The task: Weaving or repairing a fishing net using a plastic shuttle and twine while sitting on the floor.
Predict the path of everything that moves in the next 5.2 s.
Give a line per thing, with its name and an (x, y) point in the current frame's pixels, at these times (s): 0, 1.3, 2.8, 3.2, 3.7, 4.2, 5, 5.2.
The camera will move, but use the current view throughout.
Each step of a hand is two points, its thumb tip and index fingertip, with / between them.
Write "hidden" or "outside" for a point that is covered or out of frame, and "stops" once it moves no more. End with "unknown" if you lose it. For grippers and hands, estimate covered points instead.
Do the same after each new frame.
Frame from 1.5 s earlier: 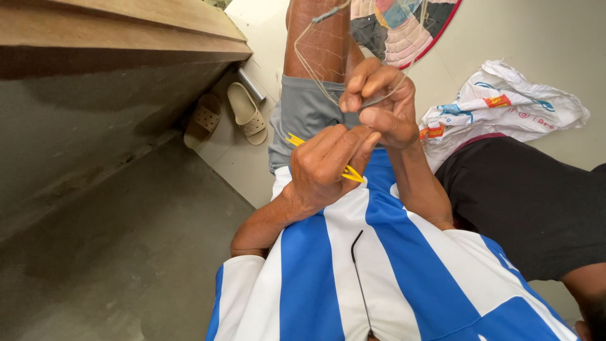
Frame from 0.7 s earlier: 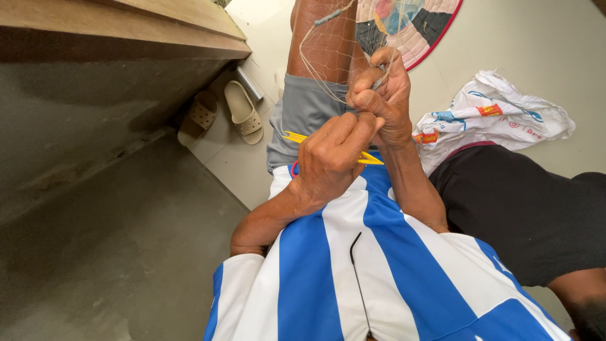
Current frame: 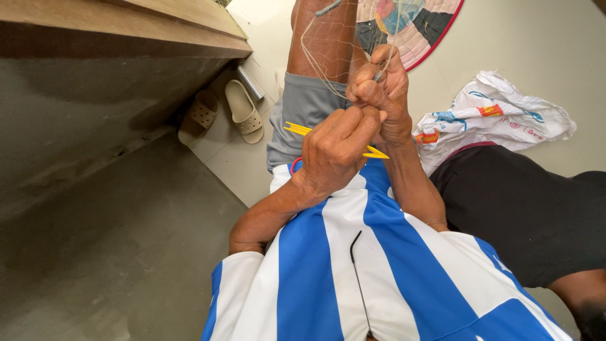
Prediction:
yellow plastic netting shuttle: (336, 142) (327, 140) (287, 102) (287, 88) (313, 87) (337, 92) (292, 104) (322, 143)
fishing net with twine and sinkers: (348, 52) (343, 55) (359, 58) (358, 60) (359, 58) (364, 53) (356, 55) (367, 55)
left hand: (373, 117)/(374, 124) (359, 118)/(364, 95) (325, 89)/(318, 50) (335, 79)/(334, 55) (339, 88)/(345, 67) (377, 102)/(380, 92) (300, 114)/(306, 98) (347, 133)/(351, 115)
right hand: (360, 89)/(377, 59) (356, 113)/(373, 47) (370, 102)/(380, 68) (367, 110)/(374, 76) (366, 113)/(369, 82) (366, 103)/(373, 77) (381, 98)/(383, 79) (389, 90)/(386, 75)

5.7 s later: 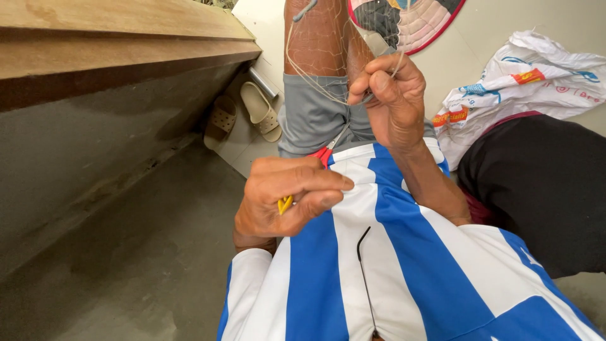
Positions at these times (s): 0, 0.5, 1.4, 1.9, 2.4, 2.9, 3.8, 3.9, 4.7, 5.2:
yellow plastic netting shuttle: (285, 203) (300, 235) (303, 214) (361, 182) (269, 111) (206, 59) (284, 70) (289, 79) (351, 50) (362, 92)
fishing net with twine and sinkers: (343, 51) (349, 51) (338, 41) (334, 42) (347, 38) (349, 35) (346, 36) (345, 36) (363, 41) (363, 34)
left hand: (341, 200)/(344, 190) (356, 267)/(354, 262) (357, 216)/(380, 211) (392, 190)/(409, 185) (300, 106)/(312, 41) (317, 55)/(345, 55) (351, 90)/(379, 86) (352, 93)/(378, 89) (372, 145)/(375, 144) (368, 154)/(382, 153)
right hand: (378, 83)/(373, 68) (377, 82)/(373, 70) (328, 99)/(349, 78) (345, 92)/(355, 48) (363, 80)/(369, 55) (357, 95)/(369, 69) (362, 94)/(369, 67) (362, 93)/(368, 71) (391, 102)/(410, 84) (382, 94)/(408, 74)

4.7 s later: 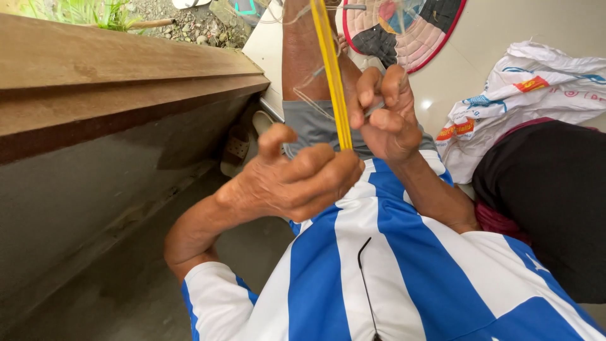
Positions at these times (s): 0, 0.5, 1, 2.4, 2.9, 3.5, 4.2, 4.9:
yellow plastic netting shuttle: (332, 76) (350, 111) (331, 117) (321, 124) (364, 160) (345, 220) (322, 194) (338, 183)
fishing net with twine and sinkers: (347, 66) (347, 60) (352, 61) (349, 62) (354, 58) (357, 56) (351, 66) (360, 63)
left hand: (359, 158)/(362, 157) (360, 167)/(373, 165) (326, 194)/(328, 197) (293, 185)/(278, 201) (367, 236)/(368, 240) (331, 310)/(326, 315) (371, 186)/(380, 181) (397, 191)/(405, 186)
right hand: (377, 118)/(393, 101) (369, 112)/(393, 91) (367, 108)/(393, 99) (368, 98)/(391, 101) (378, 96)/(394, 100) (394, 92)/(411, 104) (385, 99)/(400, 109) (397, 98)/(408, 106)

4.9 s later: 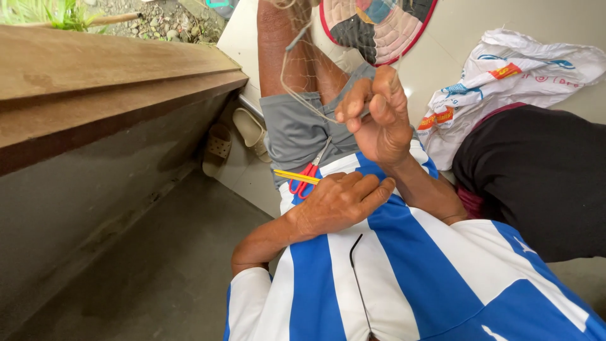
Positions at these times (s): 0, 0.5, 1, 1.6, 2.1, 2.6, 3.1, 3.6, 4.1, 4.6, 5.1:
yellow plastic netting shuttle: (324, 184) (327, 175) (317, 178) (329, 188) (342, 180) (221, 138) (229, 117) (251, 101) (269, 105) (366, 107) (322, 191)
fishing net with twine and sinkers: (337, 62) (338, 63) (340, 58) (338, 56) (337, 53) (331, 61) (331, 60) (336, 59) (335, 57) (347, 54) (330, 56)
left hand: (384, 188)/(390, 183) (380, 178)/(385, 173) (364, 178)/(381, 169) (389, 199)/(402, 192) (421, 198)/(430, 183) (317, 114)/(324, 79) (340, 99)/(356, 97) (348, 106)/(367, 99) (354, 118)/(370, 107) (388, 184)/(404, 180) (354, 252)/(350, 264)
right hand: (377, 95)/(388, 102) (361, 132)/(380, 104) (358, 124)/(386, 98) (354, 136)/(389, 114) (353, 129)/(388, 110) (361, 120)/(380, 107) (360, 118)/(378, 108) (363, 120)/(377, 111) (364, 118)/(378, 110) (370, 99)/(392, 102) (369, 87)/(388, 88)

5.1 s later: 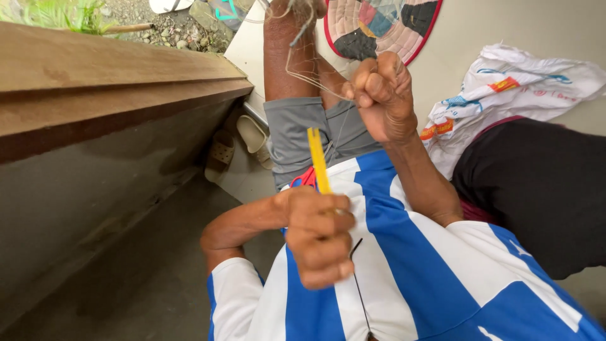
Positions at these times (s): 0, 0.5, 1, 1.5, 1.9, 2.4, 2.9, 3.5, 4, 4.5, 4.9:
yellow plastic netting shuttle: (323, 185) (312, 167) (312, 191) (327, 189) (328, 186) (326, 180) (322, 176) (312, 189) (266, 151) (260, 133) (253, 127)
fishing net with twine and sinkers: (336, 53) (344, 59) (327, 74) (327, 72) (324, 72) (328, 70) (327, 74) (333, 67) stops
left hand: (354, 247)/(349, 258) (357, 148)/(360, 141) (358, 182)/(369, 178) (373, 184)/(386, 179) (376, 182)/(388, 177) (373, 176)/(379, 172) (356, 168)/(368, 159) (359, 184)/(366, 180) (309, 146)/(311, 108) (320, 123)/(323, 118) (323, 121)/(327, 119)
right hand: (373, 85)/(392, 87) (378, 100)/(393, 98) (353, 123)/(368, 111) (346, 125)/(364, 111) (342, 140)/(368, 108) (343, 123)/(365, 112) (346, 134)/(365, 109) (346, 120)/(368, 103) (347, 122)/(369, 106) (345, 125)/(371, 109) (344, 129)/(369, 111)

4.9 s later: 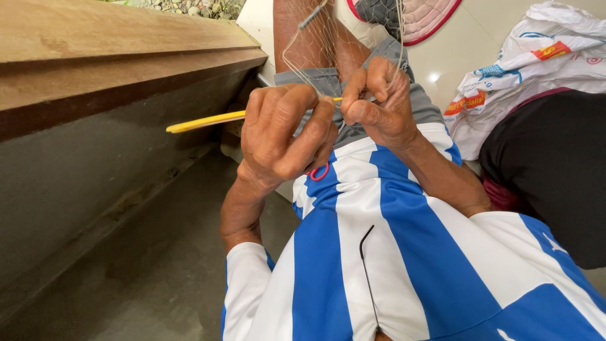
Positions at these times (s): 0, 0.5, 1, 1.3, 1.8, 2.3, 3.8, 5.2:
yellow plastic netting shuttle: (254, 114) (282, 99) (292, 100) (302, 88) (347, 113) (301, 184) (320, 153) (313, 140)
fishing net with twine and sinkers: (340, 49) (342, 47) (343, 46) (336, 48) (339, 45) (343, 34) (349, 42) (371, 28)
left hand: (329, 106)/(333, 104) (333, 112)/(344, 105) (355, 109)/(360, 104) (358, 115)/(367, 111) (412, 168)/(429, 175) (296, 281)/(270, 299) (369, 131)/(374, 119) (346, 146)/(357, 98)
right hand: (354, 114)/(382, 94) (355, 112)/(381, 97) (361, 106)/(381, 96) (359, 106)/(388, 93) (352, 97)/(385, 87) (359, 89)/(400, 76) (357, 106)/(395, 92) (415, 85)/(414, 85)

